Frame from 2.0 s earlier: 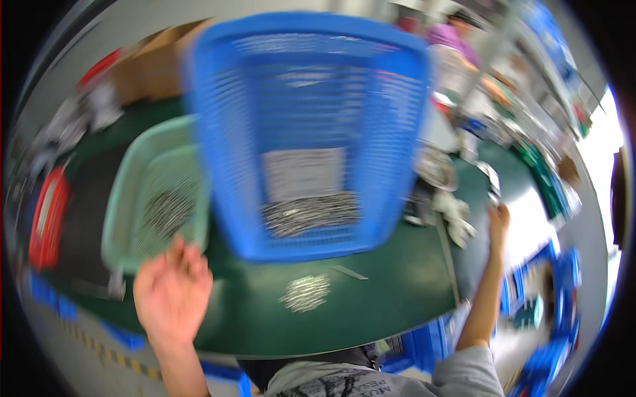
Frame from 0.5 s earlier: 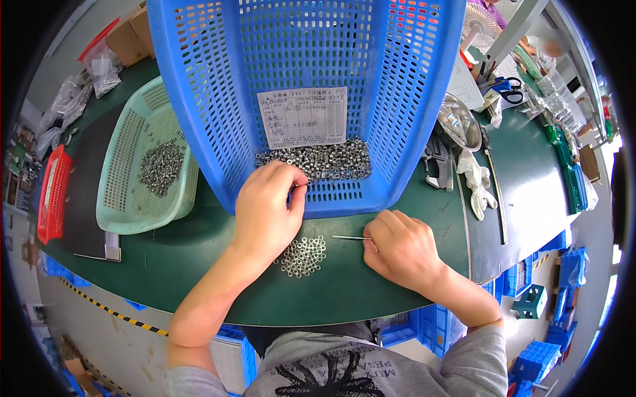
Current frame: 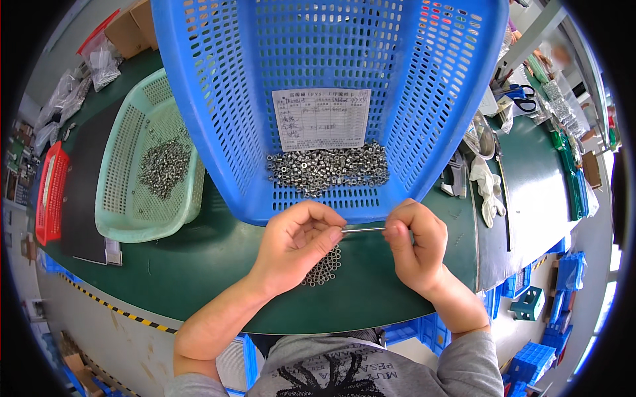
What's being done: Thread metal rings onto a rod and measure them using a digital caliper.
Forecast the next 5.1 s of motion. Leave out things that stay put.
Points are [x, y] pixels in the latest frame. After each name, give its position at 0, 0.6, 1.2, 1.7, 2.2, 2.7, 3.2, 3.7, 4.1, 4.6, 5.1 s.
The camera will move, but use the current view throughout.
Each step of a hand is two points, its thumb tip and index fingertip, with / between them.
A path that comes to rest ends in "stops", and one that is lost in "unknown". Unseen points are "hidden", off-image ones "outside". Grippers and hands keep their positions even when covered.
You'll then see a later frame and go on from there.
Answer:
thin steel rod: [366, 229] [376, 229] [361, 245] [384, 232] [389, 227] [393, 224] [381, 230] [382, 235] [377, 240] [397, 239] [404, 229]
small metal ring: [342, 229] [343, 233] [357, 252] hidden hidden hidden hidden hidden hidden hidden hidden
small metal ring: hidden hidden hidden [310, 191] [330, 206] [347, 230] [346, 239] [345, 247] [344, 249] [348, 247] [345, 240]
left hand: [338, 231]/[339, 221] [338, 237]/[341, 227] [349, 256]/[353, 245] [301, 197]/[304, 188] [325, 207]/[324, 200] [342, 233]/[347, 221] [343, 240]/[346, 229] [341, 248]/[345, 238] [340, 252]/[342, 241] [344, 250]/[345, 236] [341, 241]/[343, 231]
right hand: [385, 222]/[390, 229] [380, 229]/[392, 231] [359, 252]/[372, 249] [386, 238]/[393, 244] [379, 239]/[388, 242] [382, 233]/[387, 235] [369, 243]/[389, 247] [367, 251]/[392, 252] [368, 258]/[386, 255] [376, 255]/[390, 252] [388, 239]/[394, 245]

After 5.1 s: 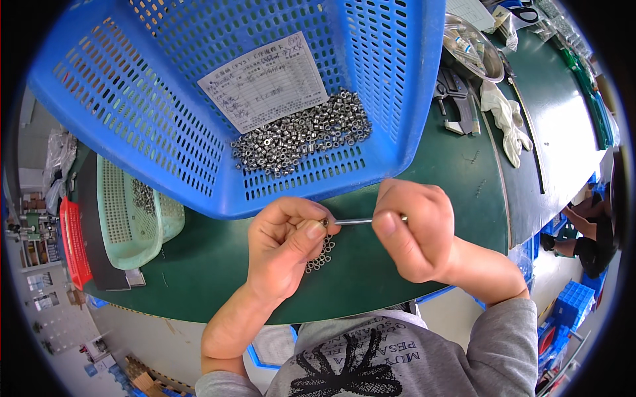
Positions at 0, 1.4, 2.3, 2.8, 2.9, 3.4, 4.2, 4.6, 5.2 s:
thin steel rod: [362, 220] [365, 243] [361, 237] [356, 217] [355, 219] [350, 226] [366, 232] [364, 226] [350, 217]
small metal ring: [324, 222] [280, 258] hidden hidden hidden hidden hidden hidden hidden
small metal ring: hidden hidden [293, 157] [320, 220] [321, 221] [326, 222] hidden hidden hidden
small metal ring: hidden hidden hidden hidden hidden hidden [290, 170] [299, 177] [328, 216]
left hand: [316, 227]/[318, 212] [262, 255]/[259, 250] [285, 161]/[284, 161] [307, 225]/[311, 209] [311, 228]/[315, 211] [318, 232]/[316, 215] [283, 177]/[282, 169] [297, 180]/[294, 174] [320, 217]/[323, 206]
right hand: [373, 214]/[385, 219] [382, 233]/[389, 238] [367, 240]/[383, 236] [372, 216]/[374, 222] [371, 217]/[373, 224] [360, 228]/[378, 227] [378, 229]/[388, 231] [374, 229]/[385, 228] [363, 216]/[380, 220]

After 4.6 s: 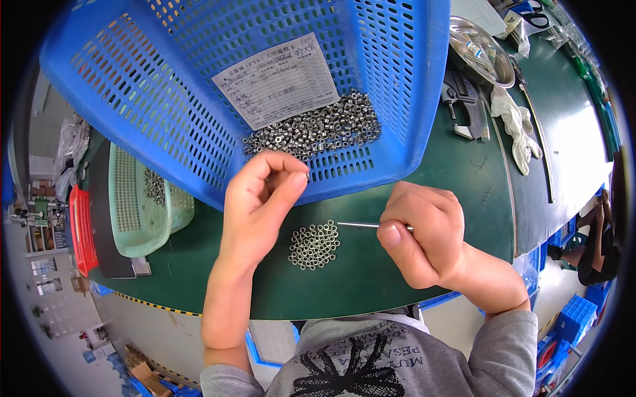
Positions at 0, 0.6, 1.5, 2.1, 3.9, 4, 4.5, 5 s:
thin steel rod: [368, 225] [355, 216] [362, 221] [364, 209] [368, 208] [365, 210] [359, 207] [376, 199]
small metal ring: [307, 175] [333, 214] hidden hidden hidden hidden hidden hidden
small metal ring: hidden hidden [303, 152] [325, 197] hidden hidden hidden hidden
small metal ring: hidden hidden hidden hidden [319, 190] [323, 200] [333, 205] hidden
left hand: [305, 178]/[302, 172] [326, 215]/[328, 204] [298, 159]/[297, 152] [315, 193]/[320, 180] [314, 189]/[313, 178] [314, 200]/[317, 186] [326, 211]/[327, 195] [256, 179]/[260, 163]
right hand: [378, 228]/[388, 228] [368, 216]/[384, 220] [372, 225]/[385, 227] [376, 212]/[386, 213] [376, 214]/[387, 213] [378, 213]/[386, 213] [372, 207]/[385, 213] [390, 202]/[393, 211]

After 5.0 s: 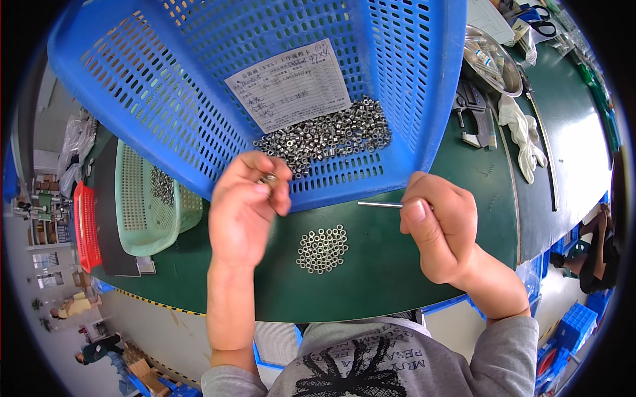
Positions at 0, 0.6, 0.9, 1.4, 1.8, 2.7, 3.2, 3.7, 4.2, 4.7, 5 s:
thin steel rod: [388, 204] [375, 224] [372, 221] [372, 226] [365, 207] [418, 187] [397, 181] [355, 206] [346, 230] [347, 233] [341, 231]
small metal ring: hidden hidden [301, 167] [341, 227] [345, 206] hidden hidden hidden hidden hidden hidden
left hand: [268, 181]/[271, 165] [297, 174]/[294, 169] [296, 173]/[292, 168] [336, 234]/[330, 216] [342, 212]/[339, 198] [376, 215]/[368, 210] [101, 233]/[108, 191] [304, 239]/[298, 218] [325, 234]/[315, 222] [330, 234]/[327, 223] [323, 231]/[321, 223]
right hand: [402, 207]/[404, 217] [386, 227]/[398, 228] [382, 225]/[395, 224] [388, 224]/[394, 229] [380, 212]/[390, 212] [419, 170]/[422, 185] [427, 166]/[426, 205] [392, 192]/[386, 224] [370, 228]/[375, 233] [361, 233]/[373, 234] [360, 228]/[366, 231]

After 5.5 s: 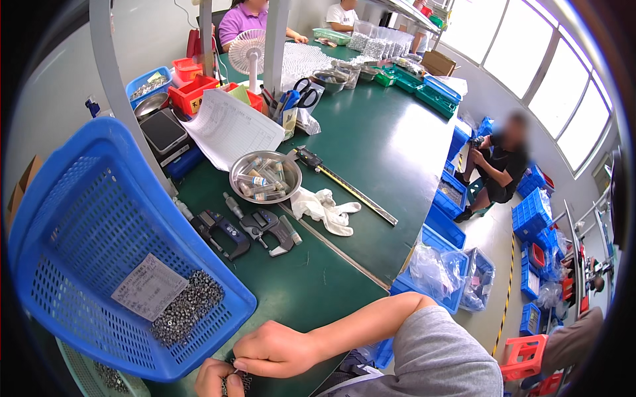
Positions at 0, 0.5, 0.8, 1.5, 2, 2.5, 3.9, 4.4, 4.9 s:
thin steel rod: [236, 370] [250, 335] [242, 328] [242, 345] [244, 350] [239, 353] [237, 350] [240, 351] [242, 362]
small metal ring: hidden hidden hidden hidden hidden hidden [227, 357] [230, 357] [244, 360]
left hand: [232, 373]/[232, 371] outside [214, 396]/[211, 388] [220, 388]/[217, 381] [189, 338]/[187, 335] [188, 340]/[185, 340] [226, 363]/[221, 356] [228, 362]/[221, 355] [242, 366]/[235, 359]
right hand: [239, 362]/[257, 360] [252, 338]/[270, 346] [248, 315]/[267, 329] [244, 334]/[265, 341] [246, 340]/[269, 343] [246, 344]/[256, 346] [245, 344]/[258, 342] [247, 347]/[256, 344] [248, 356]/[261, 350]

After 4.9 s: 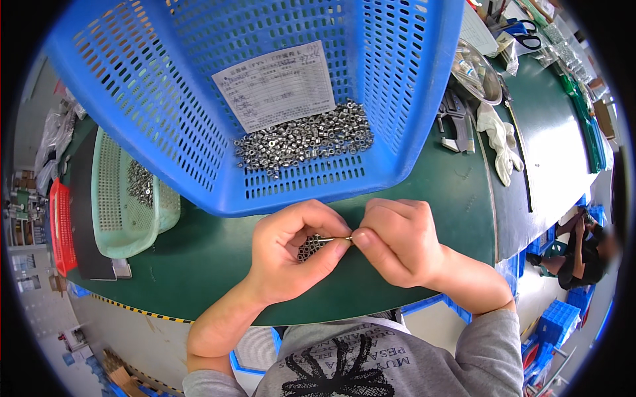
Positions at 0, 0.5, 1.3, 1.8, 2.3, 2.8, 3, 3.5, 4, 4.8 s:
thin steel rod: [340, 238] [355, 232] [356, 223] [349, 225] [348, 229] [358, 228] [354, 228] [357, 217] [338, 231] [356, 222]
small metal ring: hidden hidden hidden hidden hidden hidden hidden [332, 216] [349, 231] hidden
left hand: [340, 244]/[341, 231] [274, 190]/[266, 187] [323, 229]/[322, 211] [323, 228]/[322, 214] [319, 235]/[315, 221] [293, 170]/[291, 166] [293, 169]/[290, 166] [323, 216]/[326, 204] [341, 232]/[339, 220] [282, 174]/[279, 172]
right hand: [355, 235]/[376, 236] [370, 230]/[384, 237] [372, 221]/[382, 227] [363, 225]/[386, 232] [368, 225]/[379, 231] [373, 228]/[385, 232] [371, 229]/[385, 233] [375, 215]/[385, 222] [357, 228]/[380, 235] [375, 221]/[385, 227]

